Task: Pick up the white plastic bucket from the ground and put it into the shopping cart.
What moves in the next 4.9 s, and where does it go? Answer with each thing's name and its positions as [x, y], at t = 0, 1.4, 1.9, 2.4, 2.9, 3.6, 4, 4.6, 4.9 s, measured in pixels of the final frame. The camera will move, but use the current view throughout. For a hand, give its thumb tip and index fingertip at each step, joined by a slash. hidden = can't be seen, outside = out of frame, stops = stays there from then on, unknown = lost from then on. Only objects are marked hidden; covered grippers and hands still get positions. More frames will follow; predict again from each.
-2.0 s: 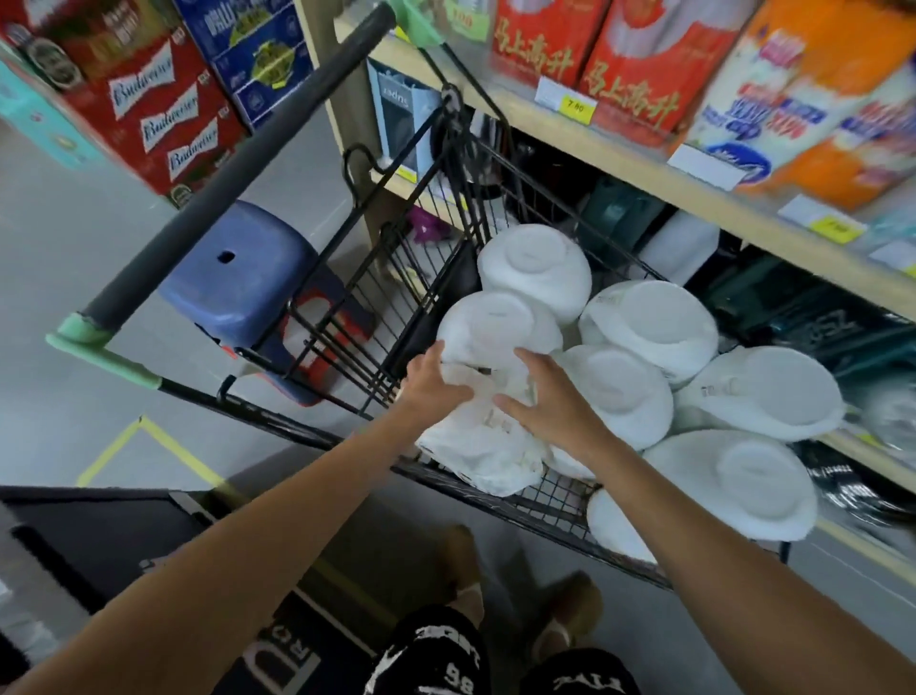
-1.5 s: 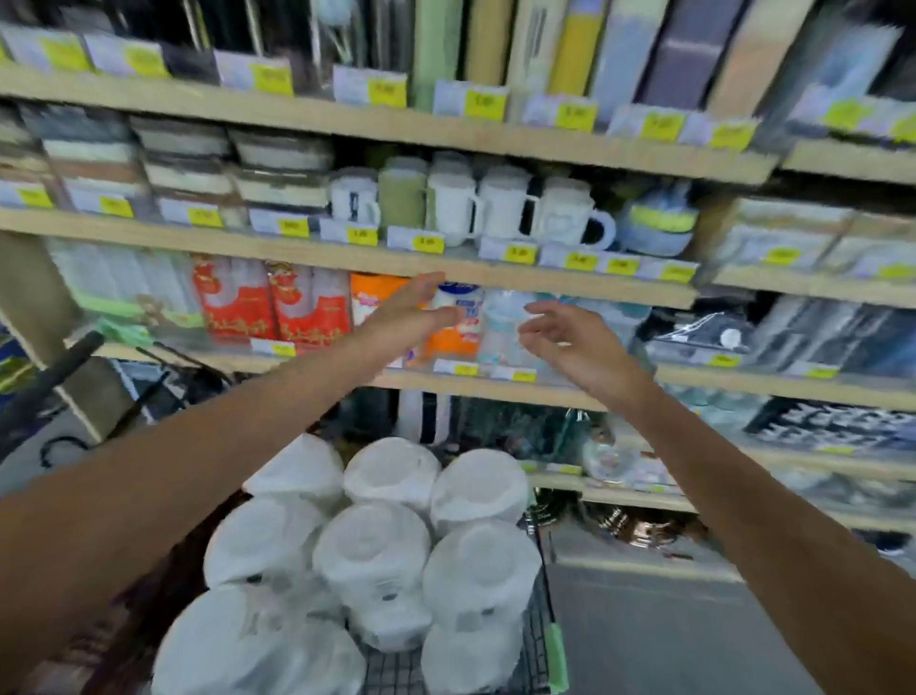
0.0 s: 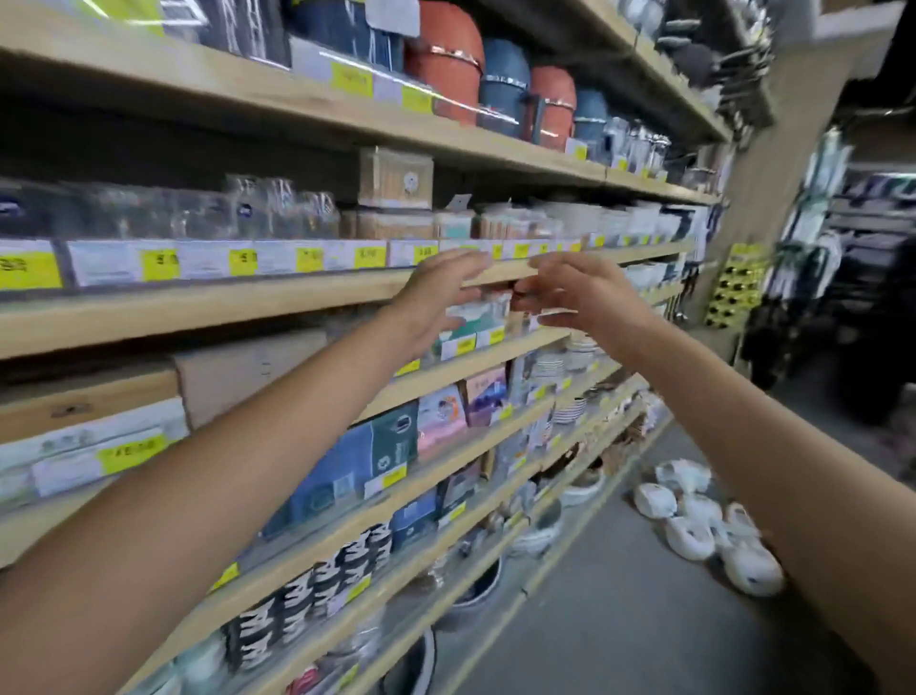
white plastic jug with handle: [753, 567] [753, 567] [753, 567] [753, 567] [753, 567] [761, 571] [753, 582] [759, 506] [757, 458]
left hand: [488, 257]/[491, 258] [700, 410]/[692, 414] [751, 416]/[749, 423] [798, 426]/[796, 429] [795, 466]/[785, 469] [764, 554]/[758, 550] [748, 556]/[751, 560] [750, 478]/[749, 487] [748, 437]/[746, 443]
right hand: [538, 263]/[526, 267] [718, 422]/[714, 420] [763, 426]/[759, 425] [814, 438]/[809, 438] [814, 479]/[812, 476] [768, 559]/[778, 578] [770, 566]/[770, 588] [780, 493]/[785, 503] [777, 438]/[775, 452]

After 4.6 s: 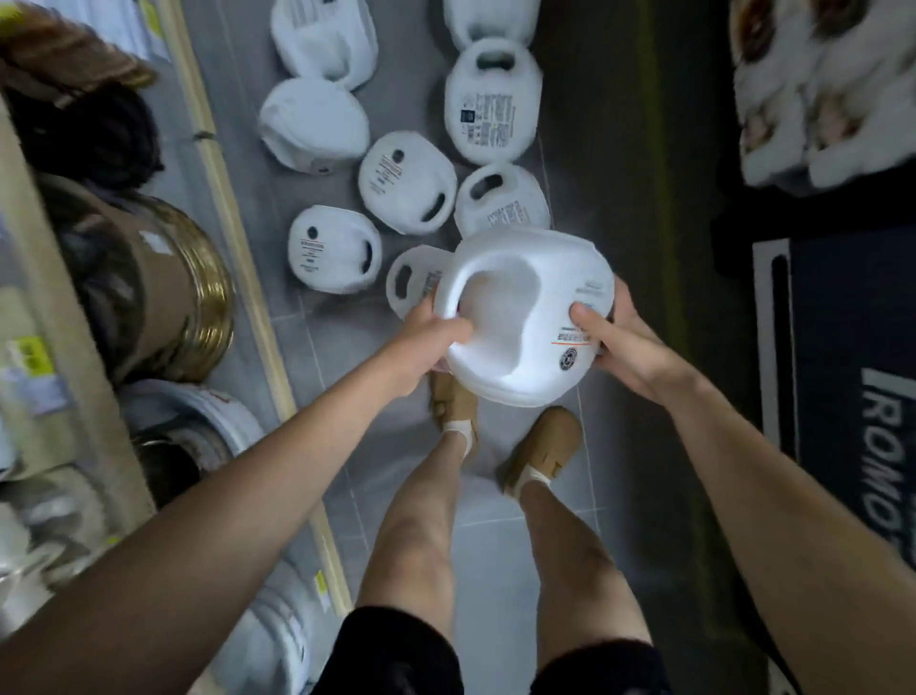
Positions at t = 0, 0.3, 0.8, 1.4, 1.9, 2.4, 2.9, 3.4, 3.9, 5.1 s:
white plastic jug with handle: [524, 315] [447, 344] outside outside outside outside outside outside outside outside
left hand: [470, 337]/[478, 304] [349, 437]/[365, 357] outside outside outside outside outside outside outside outside
right hand: [569, 314]/[583, 270] [479, 361]/[499, 269] outside outside outside outside outside outside outside outside

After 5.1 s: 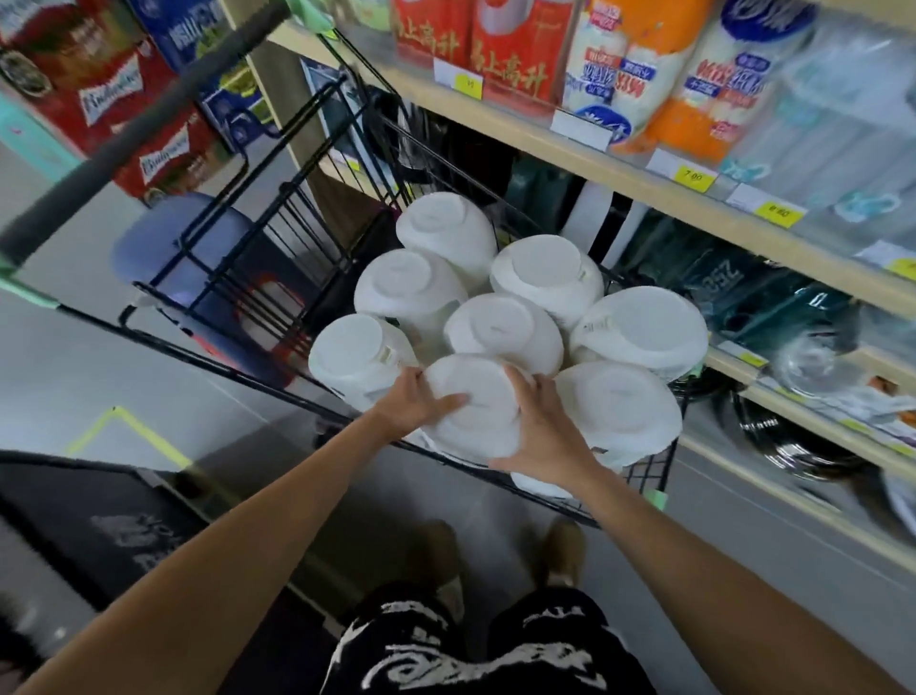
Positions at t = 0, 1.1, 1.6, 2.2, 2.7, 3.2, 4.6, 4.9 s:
white plastic jug with handle: [472, 408] [493, 418] [493, 418] hidden hidden hidden hidden hidden
left hand: [467, 394]/[429, 372] [549, 377]/[538, 318] outside unknown
right hand: [486, 463]/[509, 363] [579, 409]/[599, 370] outside unknown

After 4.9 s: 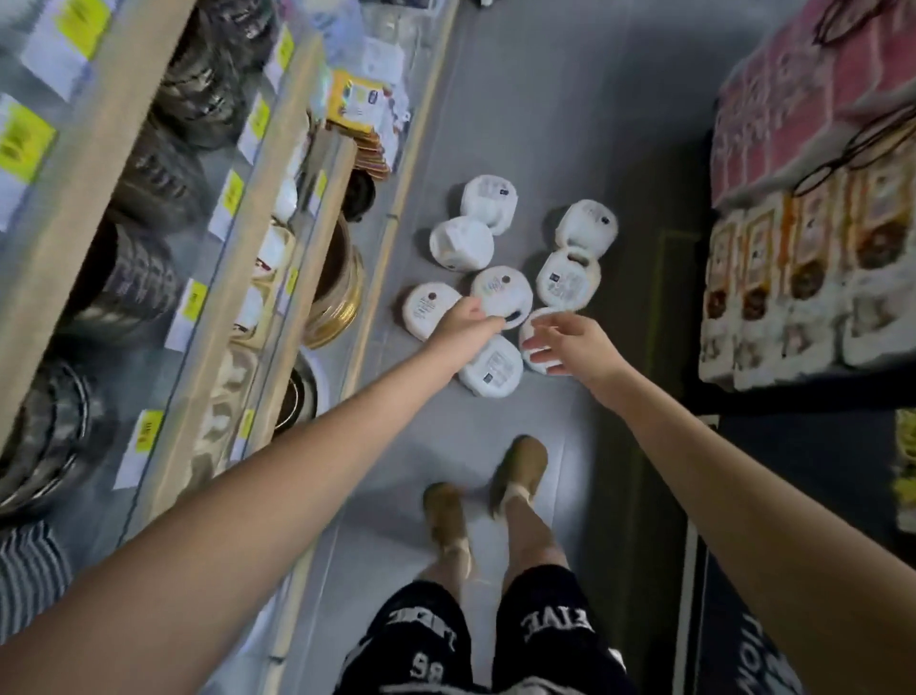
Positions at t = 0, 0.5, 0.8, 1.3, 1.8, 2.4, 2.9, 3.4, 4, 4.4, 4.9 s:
white plastic jug with handle: [491, 367] [491, 367] [491, 367] [492, 364] [490, 369] [478, 329] [423, 385] outside hidden hidden hidden
left hand: [498, 321]/[493, 316] [524, 279]/[512, 276] [514, 312]/[496, 304] [491, 354]/[469, 336] [486, 355]/[466, 334] [464, 316]/[425, 305] [405, 380]/[345, 403] outside unknown
right hand: [541, 333]/[531, 328] [554, 289]/[548, 291] [532, 318]/[530, 319] [504, 357]/[520, 375] [496, 365]/[514, 361] [487, 320]/[501, 302] [419, 370]/[414, 328] outside unknown

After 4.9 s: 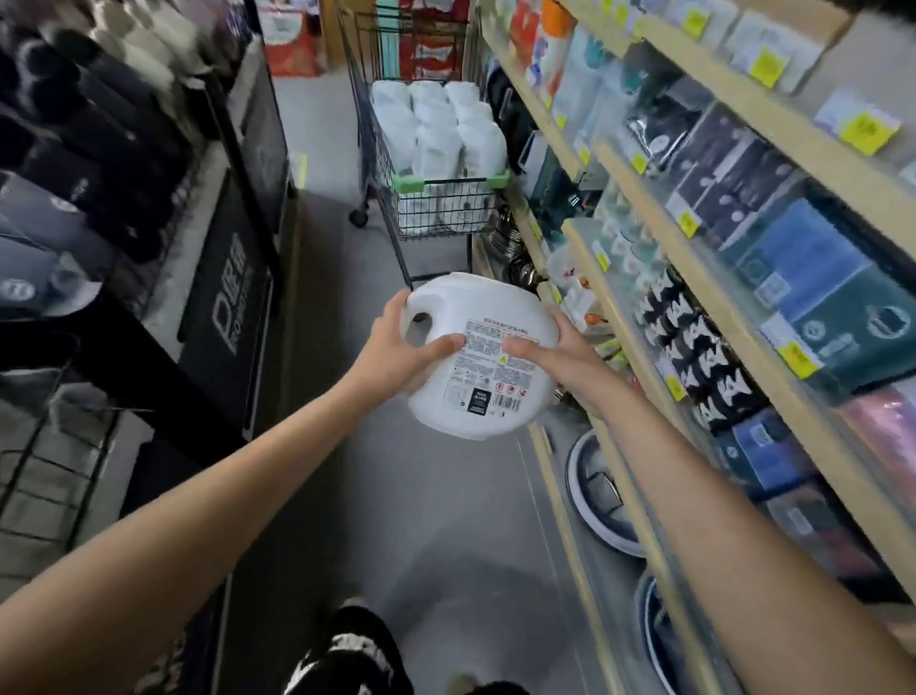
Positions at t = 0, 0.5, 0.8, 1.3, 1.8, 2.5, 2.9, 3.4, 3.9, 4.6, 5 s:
white plastic jug with handle: [479, 355] [381, 195] [387, 144] [406, 59] [425, 25] [457, 19] [457, 15] [456, 13] outside hidden hidden
left hand: [462, 335]/[423, 292] [372, 183]/[352, 171] [380, 133]/[364, 129] [401, 44]/[384, 52] [424, 37]/[413, 31] [449, 49]/[460, 29] [452, 49]/[459, 22] [452, 47]/[457, 21] outside outside outside
right hand: [496, 345]/[521, 310] [401, 194]/[424, 182] [404, 147]/[427, 142] [419, 62]/[437, 61] [433, 33]/[459, 35] [457, 49]/[487, 30] [451, 46]/[482, 27] [455, 44]/[481, 24] [499, 6]/[513, 4] outside outside

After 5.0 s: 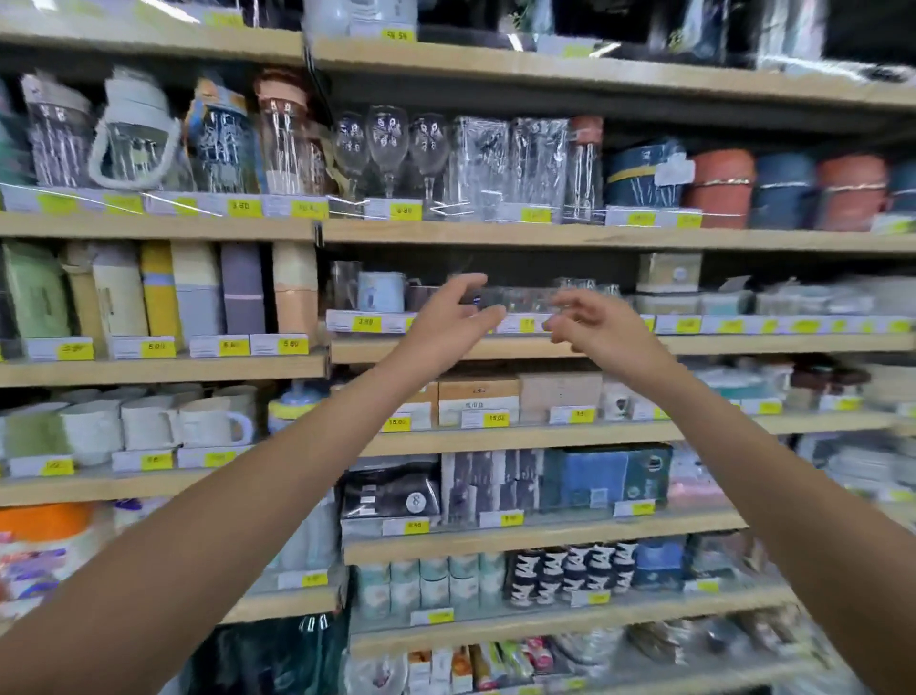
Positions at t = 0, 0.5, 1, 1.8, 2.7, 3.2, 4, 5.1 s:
left hand: [502, 304]/[489, 275] [701, 362]/[693, 340] [909, 455]/[899, 440] outside outside outside outside outside
right hand: [548, 322]/[544, 307] [756, 370]/[749, 362] outside outside outside outside outside outside

